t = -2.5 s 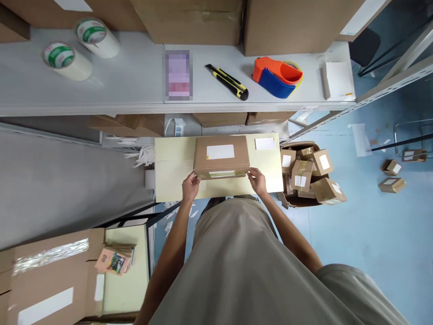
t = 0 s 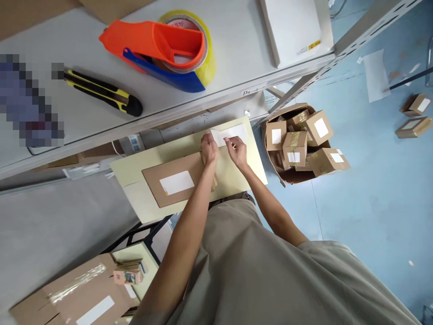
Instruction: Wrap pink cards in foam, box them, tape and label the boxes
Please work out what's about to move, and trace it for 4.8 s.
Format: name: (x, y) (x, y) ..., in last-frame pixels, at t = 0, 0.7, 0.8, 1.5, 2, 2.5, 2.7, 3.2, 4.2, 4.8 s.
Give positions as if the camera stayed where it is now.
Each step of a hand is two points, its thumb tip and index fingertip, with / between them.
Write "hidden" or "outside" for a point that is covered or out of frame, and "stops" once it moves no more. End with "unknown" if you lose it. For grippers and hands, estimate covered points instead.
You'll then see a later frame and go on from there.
white shipping label: (221, 137) (215, 140) (214, 140) (181, 151) (157, 198) (85, 251) (60, 263) (19, 282) (65, 265) (20, 301)
left hand: (209, 131)/(215, 134) (205, 133)/(208, 136) (204, 133)/(207, 136) (176, 154)/(182, 153) (165, 210)/(168, 197) (120, 245)/(134, 232) (102, 251)/(119, 242) (75, 265)/(91, 255) (108, 238)/(112, 235) (80, 230)/(98, 218)
right hand: (226, 136)/(223, 142) (222, 131)/(224, 141) (222, 130)/(224, 141) (222, 131)/(223, 142) (196, 185)/(197, 186) (109, 246)/(137, 224) (88, 256)/(122, 229) (57, 269)/(95, 244) (76, 258)/(94, 254) (56, 276)/(93, 258)

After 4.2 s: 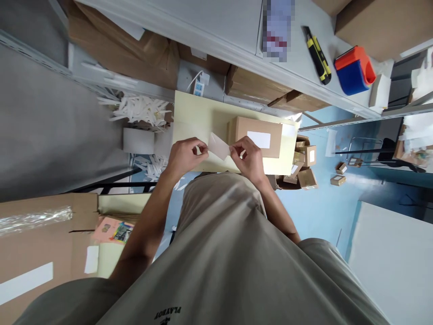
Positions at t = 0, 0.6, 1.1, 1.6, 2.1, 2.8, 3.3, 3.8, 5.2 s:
white shipping label: (219, 146) (247, 144) (234, 143) (244, 143) (261, 142) (265, 141) (263, 145) (254, 141) (250, 140)
white label backing strip: hidden hidden (222, 131) (143, 101) hidden hidden hidden hidden hidden
left hand: (204, 153)/(207, 152) (192, 131)/(192, 132) (223, 139)/(217, 142) (160, 112)/(146, 113) (266, 142)/(251, 143) (271, 139)/(258, 142) (264, 144)/(252, 147) (251, 138)/(244, 142) (242, 138)/(241, 140)
right hand: (228, 146)/(231, 153) (254, 144)/(252, 150) (250, 147)/(248, 154) (255, 144)/(251, 151) (261, 147)/(255, 152) (283, 144)/(275, 148) (276, 147)/(273, 152) (267, 139)/(267, 146) (260, 140)/(258, 142)

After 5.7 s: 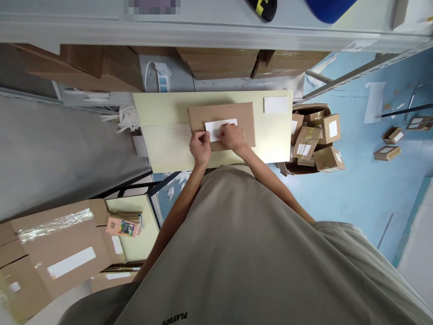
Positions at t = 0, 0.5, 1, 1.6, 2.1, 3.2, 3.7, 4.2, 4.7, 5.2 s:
small taped cardboard box: (221, 126) (221, 126) (221, 126) (221, 126) (221, 126) (289, 137) (309, 120) stops
left hand: (206, 131)/(207, 134) (207, 133)/(207, 134) (211, 133)/(207, 137) (210, 142)/(206, 138) (201, 156)/(200, 142) (302, 150)/(293, 146) (320, 168)/(313, 163) (266, 182)/(262, 185) (146, 286)/(160, 288) (114, 294)/(133, 298)
right hand: (220, 133)/(221, 133) (213, 132)/(214, 128) (208, 121)/(216, 126) (224, 136)/(228, 133) (267, 146)/(260, 143) unknown

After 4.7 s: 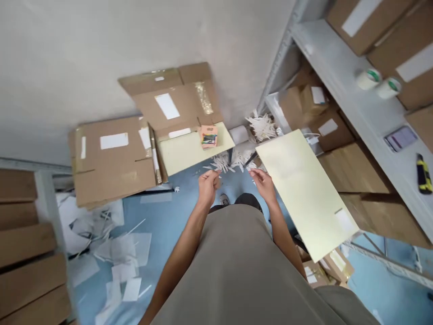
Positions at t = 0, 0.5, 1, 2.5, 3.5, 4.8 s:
pink picture card: (209, 136) (209, 136) (209, 137) (311, 174) (330, 176) (341, 180)
left hand: (223, 169)/(209, 182) (185, 145)/(176, 160) (184, 127)/(175, 140) (311, 177)/(300, 178) (335, 173)/(322, 171) (342, 173)/(337, 168)
right hand: (251, 172)/(249, 171) (210, 144)/(214, 145) (212, 138)/(215, 142) (319, 181)/(314, 180) (347, 180)/(335, 177) (370, 188)/(352, 185)

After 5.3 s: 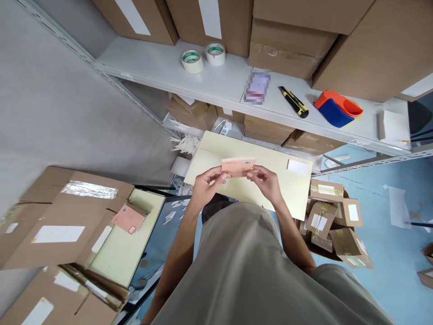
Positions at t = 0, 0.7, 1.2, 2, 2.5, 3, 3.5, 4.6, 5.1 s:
pink picture card: (237, 167) (248, 164) (233, 172) (213, 143) stops
translucent white foam sheet: hidden hidden hidden (215, 174) (208, 171) (197, 162) (207, 158) (253, 184) (249, 182)
left hand: (226, 174)/(227, 171) (239, 181)/(247, 180) (226, 174)/(227, 172) (204, 168)/(198, 161) (194, 165)/(193, 163) (183, 161)/(184, 163) (184, 158)/(182, 161) (231, 187)/(219, 170) (211, 168)/(211, 163)
right hand: (250, 171)/(247, 170) (243, 169)/(243, 168) (236, 175)/(241, 176) (230, 164)/(233, 163) (222, 175)/(224, 178) (210, 162)/(212, 164) (237, 157)/(242, 162) (283, 190)/(288, 190) (228, 166)/(228, 169)

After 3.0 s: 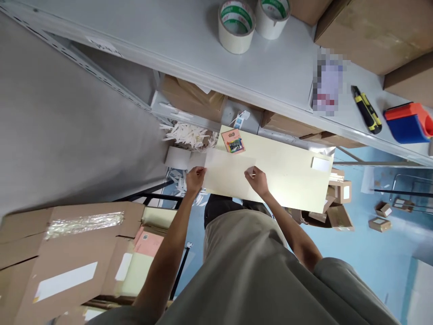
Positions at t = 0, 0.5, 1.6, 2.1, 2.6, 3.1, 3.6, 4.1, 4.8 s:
pink picture card: (233, 141) (233, 141) (233, 141) (233, 141) (232, 142) (248, 147) (296, 186) (290, 186) (290, 185)
translucent white foam sheet: (229, 173) (269, 187) (280, 186) stops
left hand: (205, 169)/(205, 171) (234, 186)/(228, 186) (257, 189)/(241, 172) (234, 171)/(232, 165) (231, 150)/(227, 152) (244, 151)/(241, 154) (285, 191)/(284, 192) (282, 191)/(280, 192) (284, 191)/(286, 187)
right hand: (245, 173)/(247, 175) (301, 183)/(299, 184) (305, 187)/(308, 186) (256, 170)/(255, 173) (241, 149)/(237, 160) (249, 149)/(241, 158) (297, 190)/(296, 192) (297, 190)/(295, 191) (292, 188)/(292, 190)

